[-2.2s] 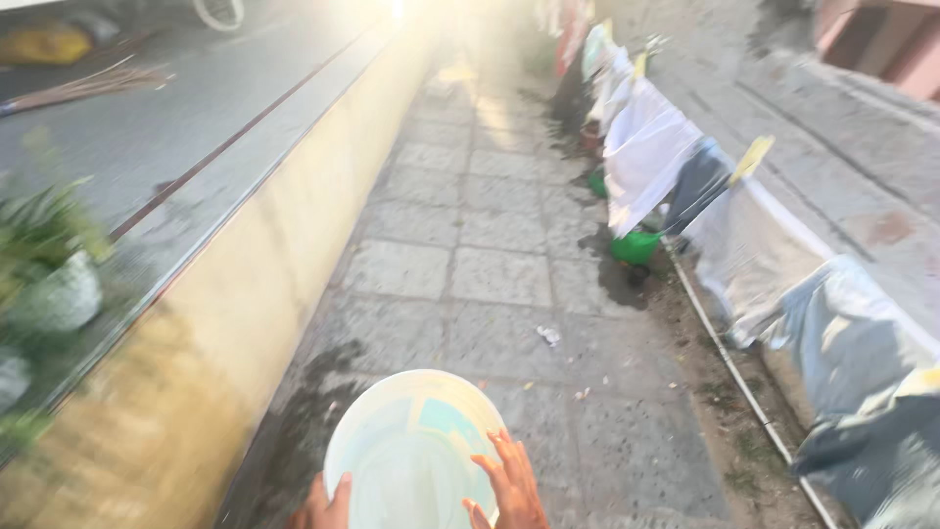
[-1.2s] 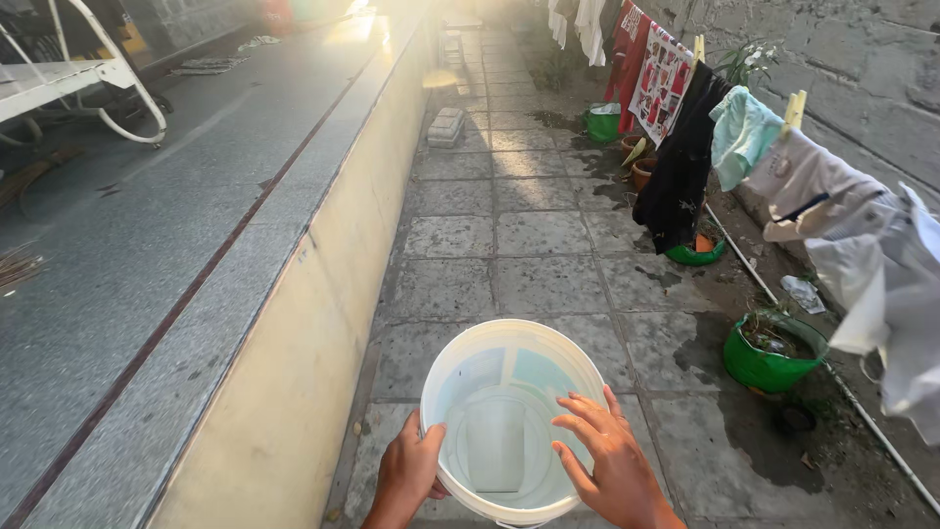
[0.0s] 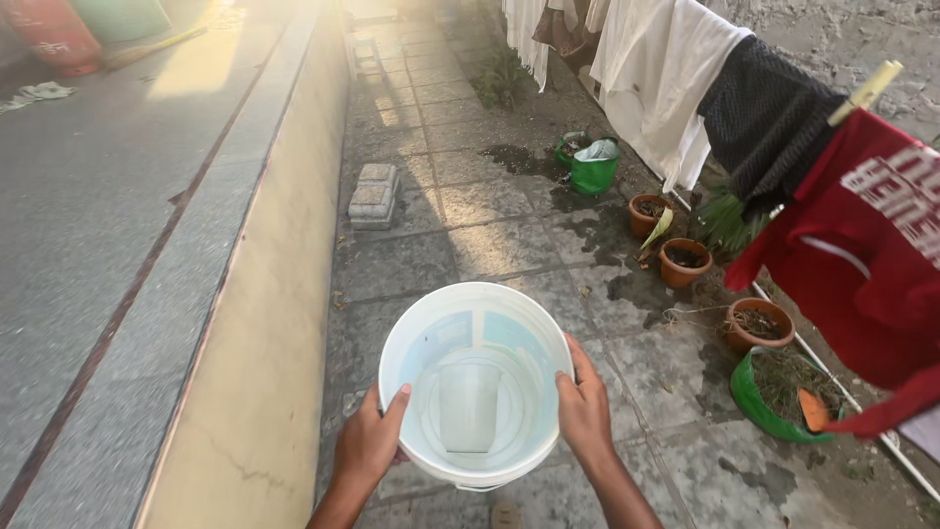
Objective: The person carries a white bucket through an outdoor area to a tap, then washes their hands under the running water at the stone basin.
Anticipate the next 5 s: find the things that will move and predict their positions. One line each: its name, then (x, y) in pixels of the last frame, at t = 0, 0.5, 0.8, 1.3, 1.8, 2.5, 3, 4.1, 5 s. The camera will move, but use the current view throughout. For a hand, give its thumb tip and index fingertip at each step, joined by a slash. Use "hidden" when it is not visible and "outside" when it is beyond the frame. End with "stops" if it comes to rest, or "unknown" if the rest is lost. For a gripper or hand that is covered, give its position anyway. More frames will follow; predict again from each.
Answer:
white plastic bucket: (476, 386) (417, 167) (421, 101) (424, 39) (413, 14) outside outside outside outside
left hand: (403, 391)/(392, 388) (378, 172)/(374, 181) (391, 105)/(375, 108) (398, 45)/(388, 47) (392, 19)/(385, 22) outside outside outside outside
right hand: (563, 376)/(565, 337) (469, 152)/(468, 136) (461, 93)/(464, 81) (453, 33)/(454, 24) (436, 5)/outside outside outside outside outside

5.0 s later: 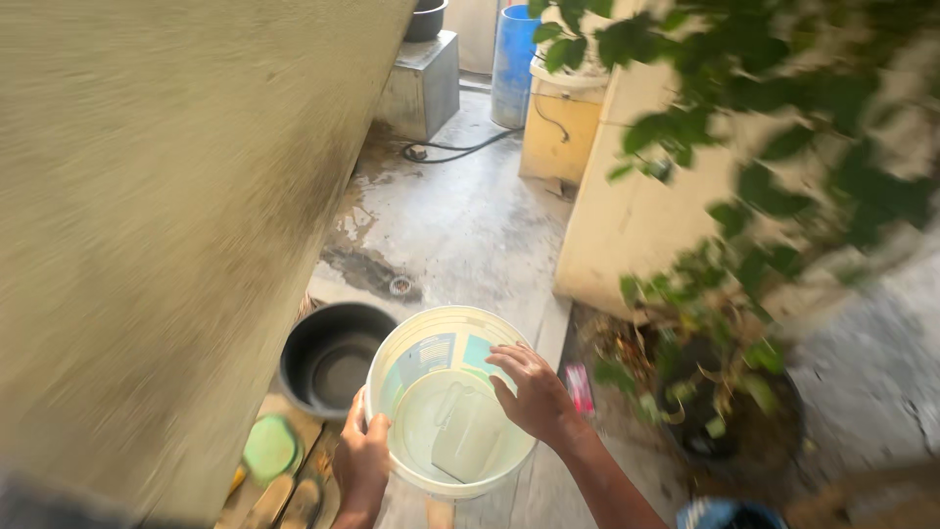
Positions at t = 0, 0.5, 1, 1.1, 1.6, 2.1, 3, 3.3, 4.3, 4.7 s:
white plastic bucket: (452, 401) (470, 182) (489, 127) (485, 117) (456, 81) (422, 42) (334, 60) (323, 85) (316, 108) (317, 109)
left hand: (382, 413)/(371, 383) (429, 160)/(416, 153) (459, 108)/(452, 107) (459, 104)/(452, 103) (441, 80)/(437, 82) (409, 35)/(399, 37) (321, 53)/(313, 58) (314, 76)/(309, 81) (306, 92)/(299, 95) (287, 18)/(285, 18)
right hand: (495, 378)/(491, 358) (488, 161)/(486, 151) (505, 98)/(503, 89) (506, 83)/(505, 73) (470, 51)/(467, 45) (435, 20)/(432, 10) (344, 33)/(342, 36) (331, 61)/(329, 62) (318, 96)/(317, 97) (300, 67)/(300, 74)

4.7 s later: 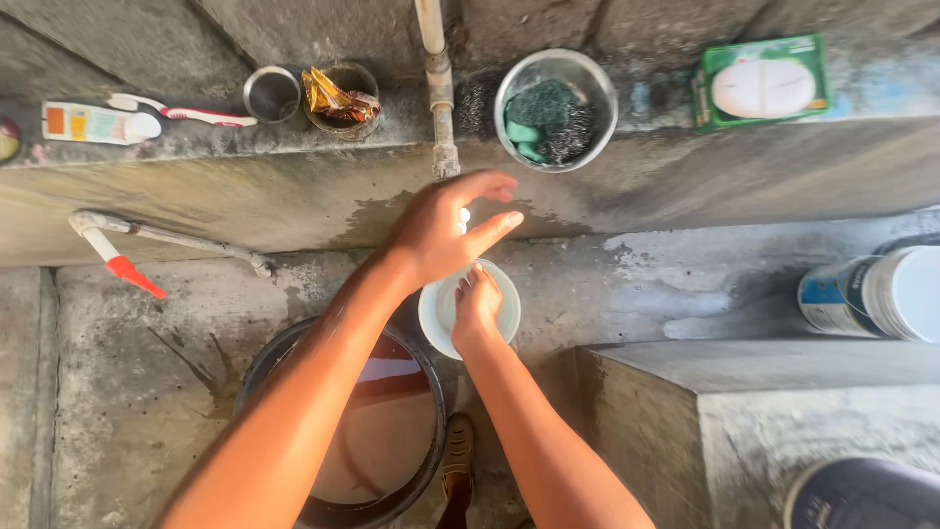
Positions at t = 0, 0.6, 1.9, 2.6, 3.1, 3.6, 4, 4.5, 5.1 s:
left hand: (495, 215)/(503, 185) (435, 203)/(425, 182) (441, 270)/(461, 274) (445, 269)/(467, 278) (431, 283)/(450, 285) (447, 303)/(461, 310) (442, 293)/(455, 299) (446, 299)/(458, 307) (452, 307)/(459, 306)
right hand: (475, 266)/(471, 265) (479, 250)/(459, 250) (487, 266)/(479, 273) (477, 271)/(461, 272) (474, 274)/(465, 281) (472, 292)/(464, 297) (479, 286)/(467, 291) (470, 298)/(466, 303) (474, 307)/(466, 304)

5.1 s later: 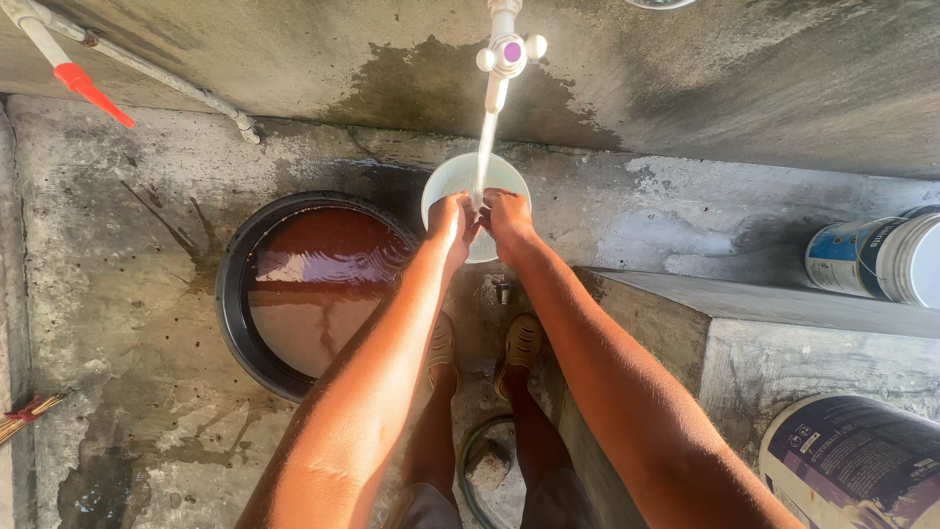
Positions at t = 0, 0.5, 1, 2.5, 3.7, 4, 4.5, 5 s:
left hand: (464, 194)/(471, 195) (458, 201)/(470, 195) (460, 209)/(470, 204) (446, 243)/(455, 245) (472, 175)/(486, 184) (464, 172)/(479, 183) (457, 180)/(470, 197) (467, 179)/(475, 187)
right hand: (489, 197)/(480, 193) (486, 202)/(477, 195) (486, 209)/(480, 202) (505, 240)/(495, 234) (498, 170)/(482, 183) (487, 180)/(473, 187) (480, 190)/(461, 195) (484, 183)/(472, 191)

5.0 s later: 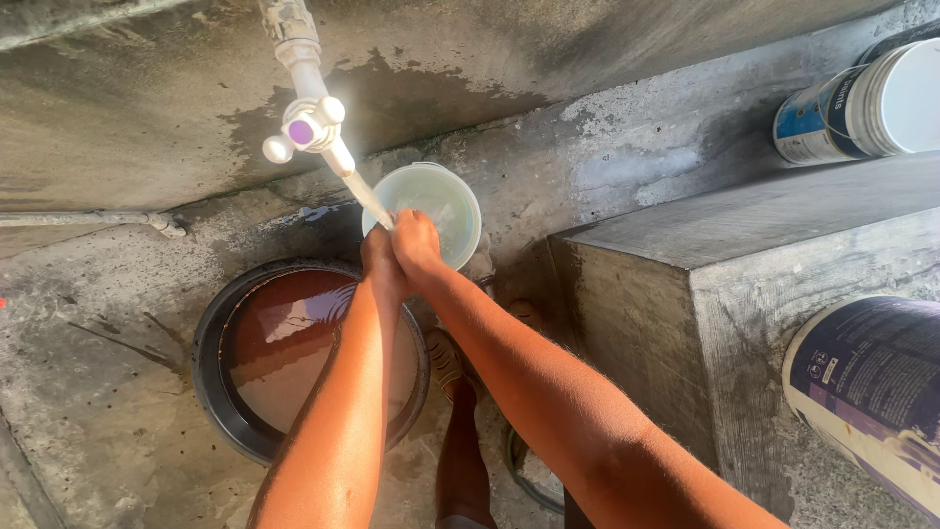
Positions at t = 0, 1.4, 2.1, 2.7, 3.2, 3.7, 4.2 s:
left hand: (387, 215)/(400, 216) (395, 229)/(409, 234) (375, 229)/(391, 225) (376, 242)/(400, 238) (377, 260)/(407, 254) (386, 279)/(405, 278) (411, 262)/(418, 263)
right hand: (404, 213)/(399, 223) (404, 217)/(401, 228) (416, 219)/(402, 220) (414, 240)/(400, 245) (442, 256)/(431, 249) (465, 260)/(459, 251) (453, 278)/(450, 270)

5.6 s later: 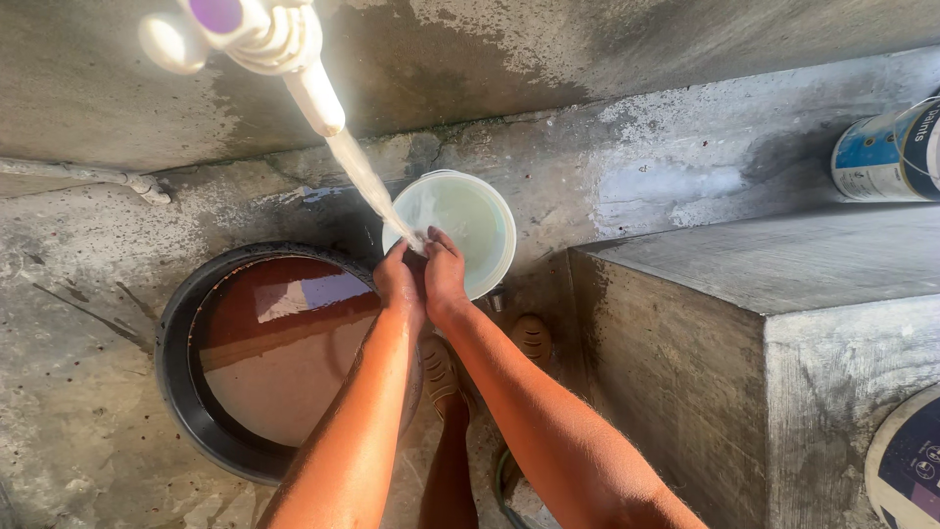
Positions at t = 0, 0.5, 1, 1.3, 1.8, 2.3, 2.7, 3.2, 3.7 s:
left hand: (401, 242)/(417, 240) (410, 235)/(424, 236) (406, 221)/(426, 227) (398, 225)/(419, 229) (407, 229)/(425, 229) (412, 239)/(427, 246) (402, 241)/(421, 245) (411, 242)/(425, 242) (419, 251)/(432, 252)
right hand: (430, 242)/(426, 227) (432, 236)/(427, 228) (431, 229)/(426, 224) (425, 226)/(408, 231) (429, 229)/(434, 220) (432, 235)/(419, 243) (429, 238)/(414, 246) (431, 233)/(421, 231) (435, 243)/(425, 252)

